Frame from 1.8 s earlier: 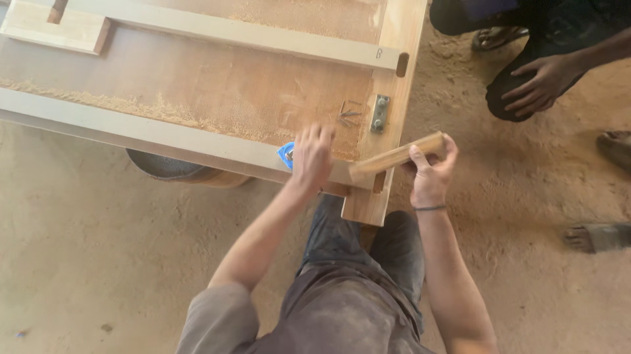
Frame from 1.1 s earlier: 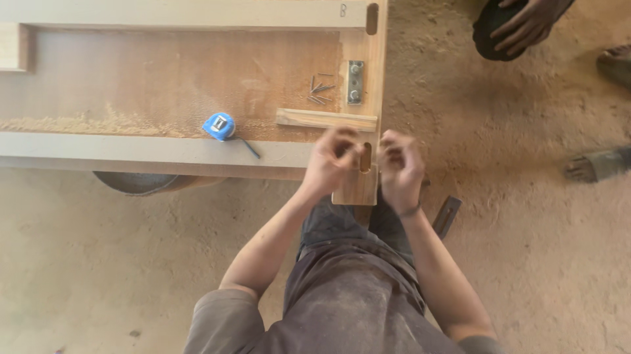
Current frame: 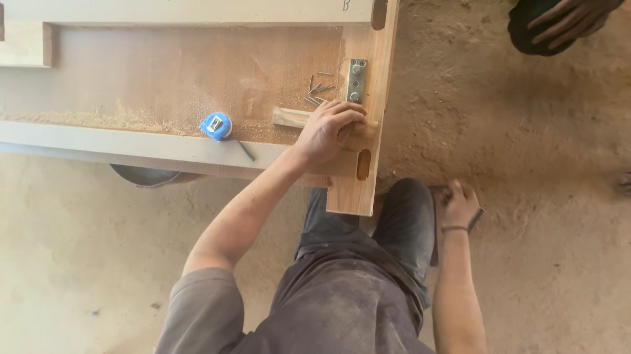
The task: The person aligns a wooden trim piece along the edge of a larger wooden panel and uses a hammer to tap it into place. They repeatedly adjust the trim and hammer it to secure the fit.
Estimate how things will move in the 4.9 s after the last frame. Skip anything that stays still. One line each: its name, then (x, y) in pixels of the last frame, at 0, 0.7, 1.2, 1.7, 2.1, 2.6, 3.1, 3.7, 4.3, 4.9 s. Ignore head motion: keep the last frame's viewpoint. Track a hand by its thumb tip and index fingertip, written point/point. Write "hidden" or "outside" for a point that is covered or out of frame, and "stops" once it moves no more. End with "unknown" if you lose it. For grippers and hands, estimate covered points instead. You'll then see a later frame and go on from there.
short wooden trim strip: (308, 120) (312, 108) (303, 111) (302, 112) (301, 111) (297, 111) (296, 110) (319, 115) stops
hammer with wooden handle: (437, 202) (444, 189) (455, 162) (390, 142) (385, 144) (386, 140) (381, 140) (444, 187) (433, 207) (378, 193)
left hand: (352, 125)/(361, 117) (366, 121)/(369, 115) (364, 124)/(365, 118) (369, 128)/(370, 117) (368, 127)/(370, 118) (369, 131)/(368, 117) (367, 125)/(366, 117) (332, 61)/(332, 52) (372, 183)/(382, 178) (365, 203)/(368, 199)
right hand: (454, 171)/(454, 171) (432, 186)/(440, 184) (453, 177)/(456, 167) (405, 157)/(415, 143) (406, 162)/(415, 149) (402, 159)/(413, 146) (396, 154)/(407, 139) (442, 192)/(439, 190) (412, 212)/(425, 203) (367, 201)/(380, 186)

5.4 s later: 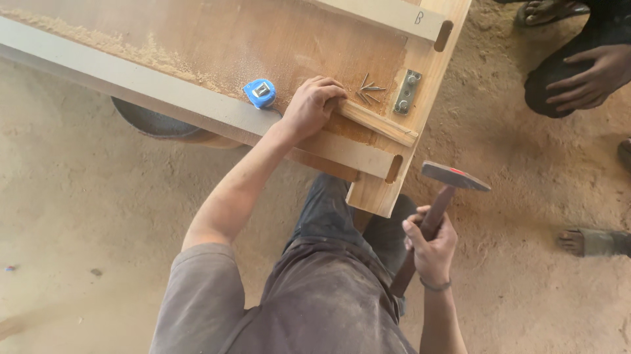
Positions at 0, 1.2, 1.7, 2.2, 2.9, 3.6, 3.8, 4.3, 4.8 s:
short wooden trim strip: (371, 119) (360, 113) (354, 111) (356, 113) (353, 112) (371, 123) (369, 128) (399, 134) (452, 199)
hammer with wooden handle: (434, 214) (392, 127) (382, 128) (376, 129) (379, 125) (450, 207) (455, 239) (437, 243) (425, 242)
left hand: (343, 97)/(346, 93) (345, 103)/(348, 97) (339, 103)/(345, 98) (341, 102)/(346, 95) (338, 100)/(346, 94) (339, 114)/(349, 100) (337, 121)/(337, 103) (360, 139)/(363, 131) (413, 209)/(412, 199)
right hand: (406, 223)/(420, 211) (377, 135)/(386, 122) (372, 136)/(379, 116) (373, 135)/(381, 119) (374, 136)/(379, 119) (445, 214)/(442, 207) (458, 238)/(451, 247) (457, 246)/(453, 252) (464, 226)/(465, 225)

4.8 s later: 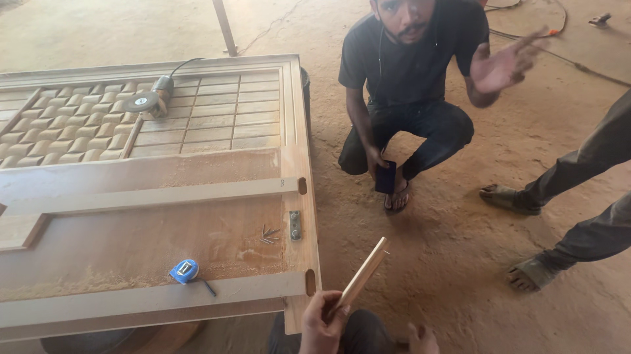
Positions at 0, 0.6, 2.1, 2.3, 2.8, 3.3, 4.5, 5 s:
short wooden trim strip: (361, 277) (353, 296) (315, 295) (316, 292) (318, 288) (324, 302) (322, 323) (322, 317)
hammer with wooden handle: (406, 345) outside stops
small steel nail: (387, 253) (363, 264) hidden hidden hidden hidden hidden hidden
left hand: (346, 305)/(341, 297) (349, 347)/(346, 320) (307, 260)/(306, 261) (306, 260)/(307, 264) (308, 257)/(310, 265) (334, 293)/(338, 287) (317, 312)/(314, 299) (323, 315)/(316, 301)
right hand: (406, 302)/(412, 303) (348, 284)/(347, 275) (310, 288)/(309, 290) (311, 284)/(309, 286) (310, 278)/(310, 279) (320, 264)/(318, 260) (316, 307)/(325, 290) (317, 304)/(319, 288)

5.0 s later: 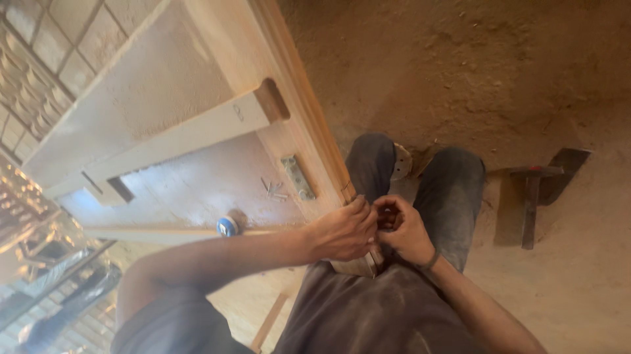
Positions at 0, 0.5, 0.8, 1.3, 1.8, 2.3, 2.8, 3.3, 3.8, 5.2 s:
short wooden trim strip: (374, 251) (370, 255) (358, 225) (357, 223) (358, 228) (356, 230) (348, 226) (353, 229) (357, 231) (356, 234)
hammer with wooden handle: (531, 199) (531, 199) (531, 199) (531, 199) (531, 199) (531, 199) (531, 199) (532, 196) (483, 216) (414, 227)
left hand: (375, 248)/(368, 220) (376, 244)/(392, 233) (341, 195)/(342, 183) (340, 202)/(341, 185) (340, 198)/(342, 184) (335, 200)/(341, 183) (332, 209)/(333, 195) (334, 208)/(333, 194) (341, 208)/(333, 195) (342, 210)/(344, 193)
right hand: (368, 229)/(371, 199) (364, 236)/(368, 208) (360, 237)/(364, 216) (359, 237)/(362, 215) (349, 234)/(353, 211) (349, 240)/(353, 211) (348, 243)/(349, 218) (555, 182)/(548, 191) (466, 209)/(471, 201) (405, 238)/(403, 228)

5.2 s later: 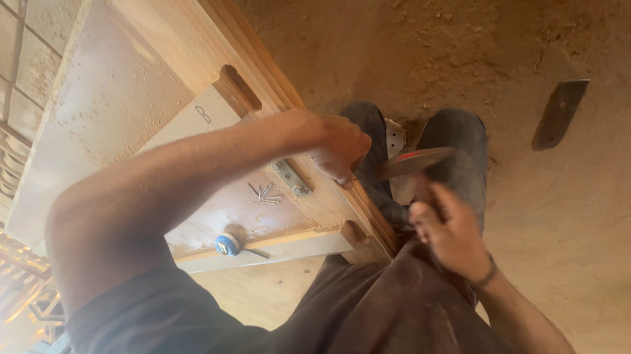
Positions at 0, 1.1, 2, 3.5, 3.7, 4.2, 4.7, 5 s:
short wooden trim strip: (367, 210) (368, 214) (365, 212) (363, 207) (361, 207) (362, 206) (366, 207) (375, 223)
hammer with wooden handle: (424, 193) (407, 195) (406, 195) (427, 186) (395, 200) (404, 185) (442, 173) (563, 191)
left hand: (347, 188)/(344, 170) (348, 187)/(348, 157) (348, 191)/(336, 167) (341, 181)/(341, 163) (336, 179)/(339, 170) (336, 176)/(346, 165) (334, 171)/(339, 162) (372, 230)/(381, 196)
right hand: (421, 202)/(416, 192) (415, 211)/(412, 192) (413, 212)/(412, 190) (426, 200)/(420, 188) (409, 213)/(410, 195) (401, 204)/(403, 183) (446, 187)/(429, 176) (563, 202)/(562, 188)

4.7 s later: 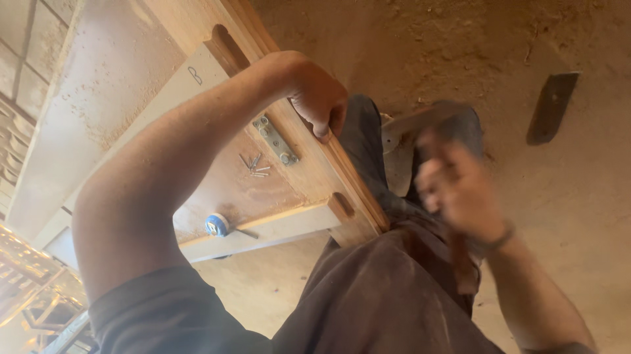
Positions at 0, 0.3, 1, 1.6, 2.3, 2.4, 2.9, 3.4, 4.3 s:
short wooden trim strip: (355, 183) (365, 202) (362, 204) (362, 204) (362, 201) (361, 201) (357, 197) (358, 204) (361, 204)
hammer with wooden handle: (436, 159) (564, 185) (475, 212) (406, 203) (400, 200) (400, 200) (393, 197) stops
left hand: (323, 144)/(329, 139) (360, 206)/(371, 176) (361, 216)/(359, 198) (364, 215)/(354, 198) (372, 215)/(356, 195) (370, 216)/(353, 198) (367, 214)/(351, 188) (363, 232)/(348, 186) (365, 230)/(361, 189)
right hand: (434, 158)/(418, 151) (554, 175)/(553, 162) (466, 211)/(460, 194) (382, 239)/(394, 190) (379, 232)/(387, 194) (380, 230)/(388, 193) (377, 229)/(384, 195) stops

